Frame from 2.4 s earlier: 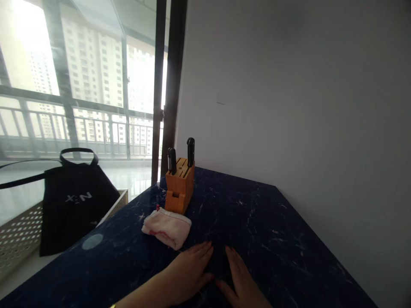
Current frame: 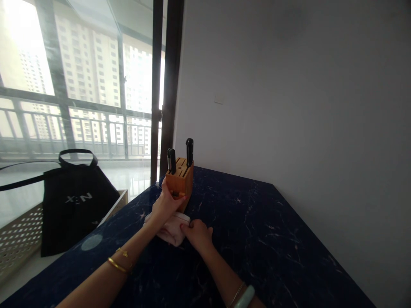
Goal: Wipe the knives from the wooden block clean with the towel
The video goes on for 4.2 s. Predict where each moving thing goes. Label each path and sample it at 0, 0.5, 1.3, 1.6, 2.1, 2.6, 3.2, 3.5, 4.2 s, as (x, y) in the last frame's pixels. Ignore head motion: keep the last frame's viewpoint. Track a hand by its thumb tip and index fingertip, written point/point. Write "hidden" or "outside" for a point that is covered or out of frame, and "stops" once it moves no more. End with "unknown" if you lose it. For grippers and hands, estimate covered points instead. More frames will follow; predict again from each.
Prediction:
wooden knife block: (181, 183) (199, 192) (237, 198) (245, 198) (254, 198) (255, 202) (251, 204) (254, 201) (254, 201)
pink patterned towel: (171, 230) (194, 247) (215, 253) stops
black-handled cleaver: (189, 156) (209, 162) (250, 170) (257, 171) (269, 172) stops
left hand: (183, 196)/(167, 180) (201, 204)/(186, 185) (241, 213)/(222, 189) (242, 219)/(232, 190) (259, 222)/(242, 191) (243, 221)/(242, 196) (205, 227)/(208, 224) (199, 219)/(201, 221) (204, 233)/(208, 232)
right hand: (184, 225)/(187, 232) (214, 241)/(218, 252) (246, 225)/(248, 212) (249, 206)/(249, 197) (258, 206)/(259, 198) (262, 208)/(258, 198) (266, 207)/(269, 191) unknown

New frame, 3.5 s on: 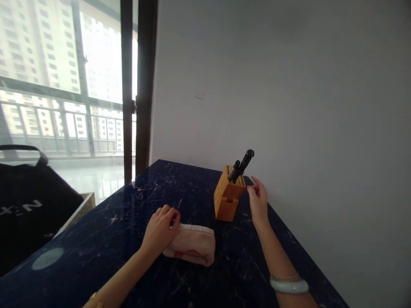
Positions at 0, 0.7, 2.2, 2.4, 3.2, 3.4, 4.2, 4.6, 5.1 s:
pink patterned towel: (191, 244) (191, 244) (191, 244) (191, 244) (191, 244) (191, 244) (214, 233) (217, 232) (217, 238)
black-handled cleaver: (243, 166) (243, 165) (278, 225) (224, 214) (201, 225) (195, 222) (186, 207) (191, 220) (191, 226)
left hand: (178, 215)/(180, 217) (183, 228)/(187, 226) (180, 224)/(184, 225) (180, 214)/(188, 227) (203, 232)/(209, 237) (197, 225)/(203, 232) (183, 219)/(184, 219) (183, 223)/(182, 234) (186, 225)/(185, 234)

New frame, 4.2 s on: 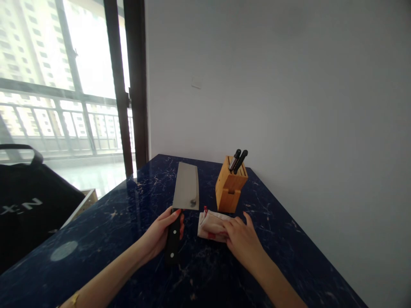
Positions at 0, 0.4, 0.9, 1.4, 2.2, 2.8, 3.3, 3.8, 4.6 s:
pink patterned towel: (215, 226) (218, 225) (218, 230) (219, 232) (221, 232) (223, 232) (235, 213) (236, 219) (237, 229)
black-handled cleaver: (184, 200) (190, 213) (190, 219) (189, 222) (187, 219) (183, 216) (176, 208) (177, 209) (183, 219)
left hand: (181, 212)/(183, 213) (182, 217)/(181, 228) (185, 218)/(185, 227) (184, 219)/(185, 227) (182, 216)/(182, 224) (179, 215)/(178, 224) (173, 209)/(173, 217) (174, 210)/(172, 220) (177, 221)/(178, 224)
right hand: (230, 234)/(221, 228) (221, 233)/(221, 224) (226, 227)/(225, 225) (226, 222)/(227, 229) (228, 228)/(224, 222) (231, 224)/(228, 223) (254, 198)/(254, 193) unknown

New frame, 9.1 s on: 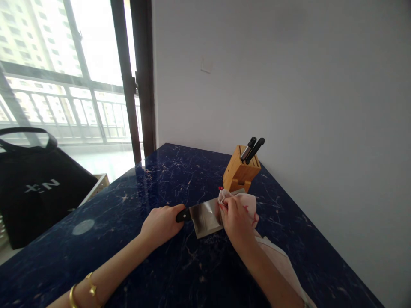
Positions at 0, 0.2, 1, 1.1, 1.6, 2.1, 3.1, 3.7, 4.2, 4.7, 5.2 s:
pink patterned towel: (263, 245) (266, 247) (259, 247) (256, 250) (255, 247) (252, 249) (260, 248) (256, 251) stops
black-handled cleaver: (205, 216) (208, 215) (206, 208) (208, 203) (210, 201) (214, 201) (209, 205) (211, 201) stops
left hand: (180, 218)/(181, 218) (182, 219)/(184, 215) (180, 217)/(183, 214) (180, 217)/(183, 215) (184, 219)/(186, 218) (189, 219)/(189, 219) (183, 219)/(188, 216) stops
right hand: (224, 205)/(223, 206) (231, 202)/(229, 203) (218, 216)/(212, 207) (214, 220)/(206, 210) (212, 213)/(207, 208) (203, 214)/(198, 211) (220, 207)/(216, 202) (211, 219)/(205, 216) (208, 225)/(202, 223) (211, 227)/(204, 225) (212, 228)/(205, 227)

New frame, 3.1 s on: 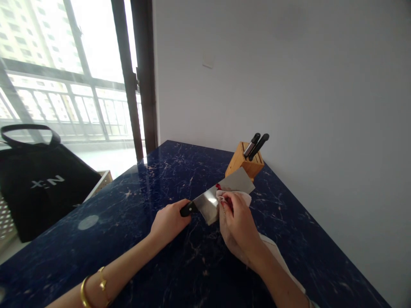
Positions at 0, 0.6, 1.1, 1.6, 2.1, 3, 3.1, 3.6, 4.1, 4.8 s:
pink patterned towel: (263, 243) (260, 246) (260, 246) (261, 247) (262, 247) (261, 249) (262, 250) (263, 246) (264, 248) (247, 241)
right hand: (223, 203)/(219, 198) (214, 215)/(208, 212) (211, 221)/(205, 219) (214, 222)/(207, 221) (215, 223)/(209, 222) (210, 223)/(201, 221) (209, 224)/(200, 223) (216, 219)/(208, 217) (216, 218)/(210, 215) (233, 201)/(229, 196)

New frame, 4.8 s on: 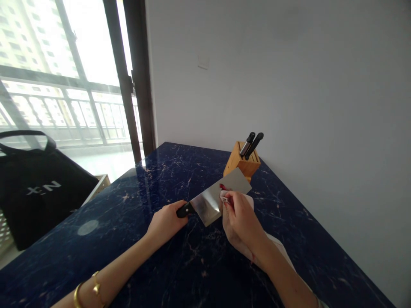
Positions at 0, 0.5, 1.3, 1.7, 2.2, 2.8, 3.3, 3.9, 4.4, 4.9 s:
pink patterned towel: (244, 240) (250, 240) (251, 238) (265, 238) (243, 235) (240, 235) (239, 235) (240, 236) (263, 239) (253, 243)
right hand: (230, 200)/(226, 196) (244, 193)/(243, 187) (247, 190)/(247, 185) (227, 201)/(225, 195) (235, 195)/(238, 188) (231, 201)/(226, 191) (231, 200)/(227, 192) (231, 199)/(229, 190) (224, 204)/(220, 195) (208, 211)/(200, 204)

